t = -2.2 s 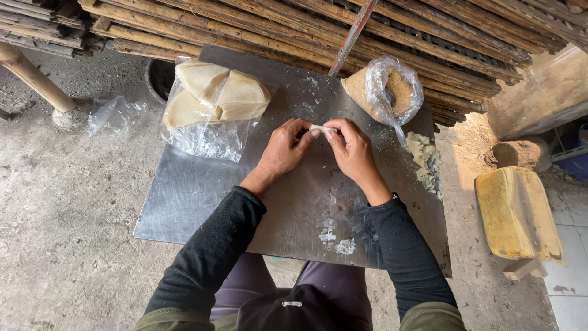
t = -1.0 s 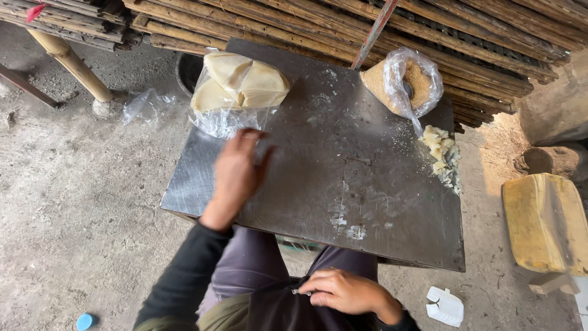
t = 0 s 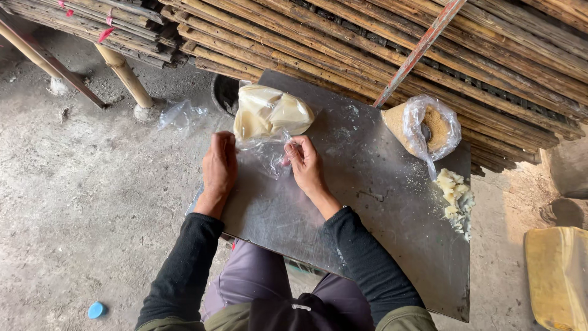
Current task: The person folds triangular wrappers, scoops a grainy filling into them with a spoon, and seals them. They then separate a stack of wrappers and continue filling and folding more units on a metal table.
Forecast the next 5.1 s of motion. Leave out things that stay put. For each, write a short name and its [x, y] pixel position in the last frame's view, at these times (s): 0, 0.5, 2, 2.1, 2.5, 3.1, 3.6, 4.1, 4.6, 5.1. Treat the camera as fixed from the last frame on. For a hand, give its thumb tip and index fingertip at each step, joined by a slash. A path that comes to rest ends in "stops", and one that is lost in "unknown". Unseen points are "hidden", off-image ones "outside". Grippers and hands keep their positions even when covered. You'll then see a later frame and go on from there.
left hand: [231, 140]/[229, 135] [217, 167]/[215, 155] [251, 140]/[242, 125] [254, 141]/[245, 126] [256, 138]/[248, 128] [255, 141]/[251, 122] [259, 142]/[246, 129] [262, 144]/[248, 128] [248, 154]/[259, 133] [238, 156]/[238, 144]
right hand: [286, 146]/[287, 142] [259, 209]/[271, 158] [272, 171]/[273, 167] [271, 171]/[272, 168] [269, 174]/[270, 170] stops

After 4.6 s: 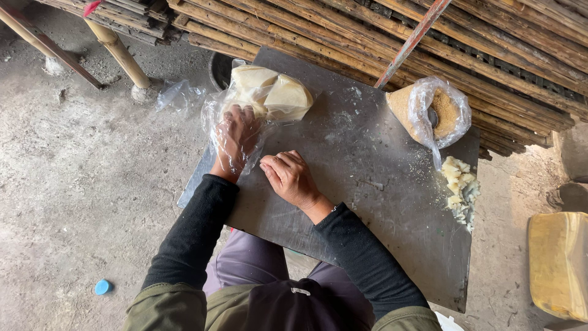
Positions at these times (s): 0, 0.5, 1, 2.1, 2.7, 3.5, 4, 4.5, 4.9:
clear plastic bag of wrappers: [262, 104] [262, 104] [256, 114] [262, 109] [270, 105] [275, 100] [269, 103] stops
stack of triangular wrappers: [248, 109] [242, 119] [238, 196] [335, 168] [335, 168] [335, 168] [335, 168] [330, 168] [342, 159]
left hand: [244, 139]/[255, 118] [233, 142]/[233, 130] [224, 215]/[218, 209] [235, 132]/[218, 125] [259, 140]/[266, 139] [255, 128]/[260, 126] [240, 136]/[233, 125] [236, 141]/[219, 117] [321, 167]/[320, 153]
right hand: [263, 165]/[264, 163] [263, 164]/[264, 160] [268, 158]/[265, 142] [300, 148]/[308, 134] [264, 141]/[278, 121] [247, 161]/[257, 138] [265, 152]/[266, 147] [330, 178]/[342, 152] [343, 160]/[352, 152]

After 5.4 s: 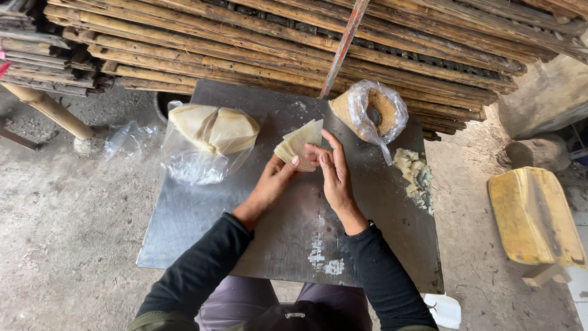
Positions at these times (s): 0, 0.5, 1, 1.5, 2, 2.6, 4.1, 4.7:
stack of triangular wrappers: [300, 146] [300, 147] [300, 155] [298, 155] [296, 151] [317, 151] [303, 152] [294, 153]
left hand: [295, 158]/[300, 146] [289, 152]/[300, 147] [296, 155]/[304, 155] [293, 150]/[298, 152] [297, 153]/[305, 155] [283, 146]/[285, 142] [305, 162]/[312, 156] [300, 157]/[301, 154]
right hand: [324, 153]/[324, 132] [302, 165]/[312, 146] [323, 154]/[324, 150] [331, 152]/[330, 147] [307, 167]/[309, 158] [332, 156]/[342, 145] [316, 159]/[317, 155] [309, 164]/[312, 159]

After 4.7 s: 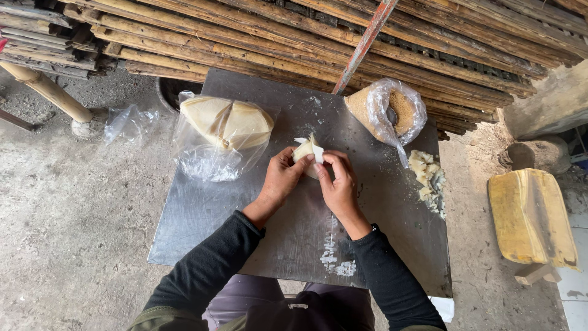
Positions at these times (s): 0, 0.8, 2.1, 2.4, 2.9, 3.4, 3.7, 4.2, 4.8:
single triangular wrapper: [318, 153] [313, 106] [311, 117] [311, 117] [311, 117] hidden hidden hidden hidden
single triangular wrapper: hidden hidden hidden hidden [319, 141] [312, 116] stops
left hand: [310, 157]/[310, 153] [296, 151]/[296, 150] [301, 150]/[304, 140] [304, 148]/[306, 143] [306, 148]/[307, 146] [301, 147]/[300, 146] [301, 148]/[300, 147] [301, 148]/[301, 146] [298, 144]/[304, 142]
right hand: [320, 165]/[323, 159] [318, 116]/[313, 112] [309, 157]/[310, 136] [311, 153]/[311, 137] [321, 140]/[318, 137] [321, 127]/[317, 120] [316, 131]/[311, 123] [314, 131]/[309, 123] [315, 146]/[313, 132]

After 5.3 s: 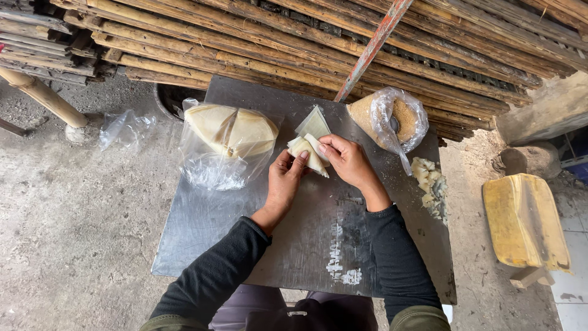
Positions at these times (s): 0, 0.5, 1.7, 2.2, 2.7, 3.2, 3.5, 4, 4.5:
single triangular wrapper: [315, 144] [336, 114] [315, 128] stops
left hand: [304, 153]/[308, 151] [305, 159]/[309, 158] [299, 155]/[303, 156] [290, 152]/[303, 151] [303, 154]/[306, 151] stops
right hand: [320, 147]/[319, 143] [344, 124]/[343, 121] [321, 142]/[317, 132] [312, 164]/[312, 149] [315, 162]/[313, 146] [315, 160]/[313, 152] [316, 155]/[313, 153] [319, 148]/[316, 150] [318, 155]/[317, 149]

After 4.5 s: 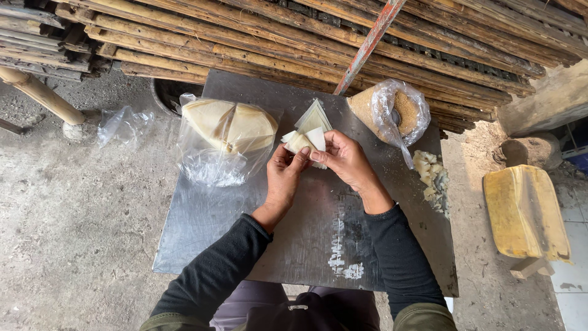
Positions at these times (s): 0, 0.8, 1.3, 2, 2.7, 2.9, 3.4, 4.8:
single triangular wrapper: [316, 139] [313, 123] [314, 122] [319, 123] [319, 123] [319, 123] hidden hidden
single triangular wrapper: hidden hidden hidden hidden [321, 140] [349, 125] [316, 128] [319, 126]
left hand: [304, 149]/[303, 145] [297, 147]/[297, 147] [297, 147]/[297, 145] [288, 146]/[300, 146] [291, 144]/[301, 144] [285, 146]/[294, 145] [282, 145]/[291, 149] [298, 149]/[301, 147]
right hand: [317, 150]/[316, 144] [320, 142]/[315, 134] [315, 146]/[311, 136] [311, 158]/[314, 144] [329, 137]/[326, 134] [359, 126]/[358, 122] [319, 149]/[313, 141] [313, 157]/[314, 144]

